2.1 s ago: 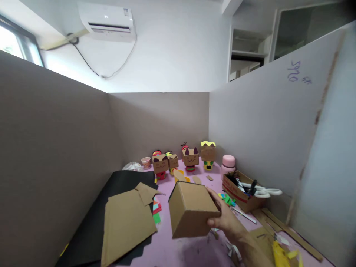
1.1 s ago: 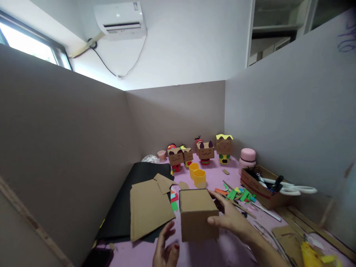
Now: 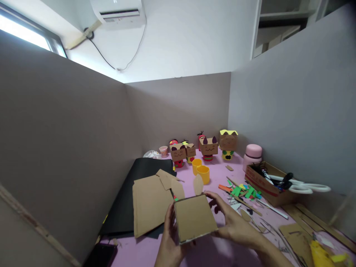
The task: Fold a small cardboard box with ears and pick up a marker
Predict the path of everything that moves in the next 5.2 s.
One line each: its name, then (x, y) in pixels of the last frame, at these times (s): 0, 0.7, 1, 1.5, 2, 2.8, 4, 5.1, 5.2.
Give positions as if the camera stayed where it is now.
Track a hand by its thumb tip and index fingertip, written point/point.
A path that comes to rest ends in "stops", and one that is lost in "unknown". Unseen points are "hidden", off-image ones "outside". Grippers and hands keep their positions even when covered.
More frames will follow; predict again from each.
small cardboard box with ears: (194, 218) (193, 218) (192, 219) (193, 212) (195, 211) (195, 211) (188, 218) (195, 216) (194, 216)
left hand: (194, 239)/(172, 203) (187, 240)/(171, 204) (189, 246)/(170, 204) (182, 234)/(175, 202) (177, 231)/(178, 207) (179, 232)/(178, 206) (178, 233)/(170, 206) (192, 247)/(173, 215) (193, 248)/(172, 212)
right hand: (214, 234)/(203, 195) (211, 224)/(203, 195) (208, 229)/(202, 195) (211, 218)/(206, 190) (212, 210)/(205, 193) (214, 216)/(206, 192) (210, 234)/(200, 193) (219, 219)/(207, 198) (217, 219)/(206, 197)

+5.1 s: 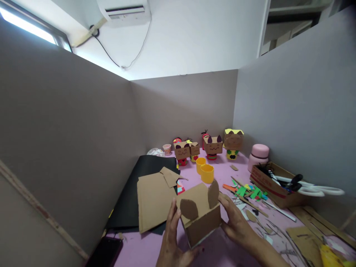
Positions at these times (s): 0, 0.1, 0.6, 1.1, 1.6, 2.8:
small cardboard box with ears: (200, 214) (199, 214) (199, 215) (202, 220) stops
left hand: (197, 245)/(178, 212) (198, 245)/(177, 209) (190, 237)/(179, 203) (202, 245)/(184, 203) (196, 241)/(190, 203) unknown
right hand: (224, 217)/(213, 196) (222, 218)/(211, 195) (213, 237)/(207, 196) (216, 244)/(212, 200) (220, 245)/(213, 202) (216, 244)/(213, 197)

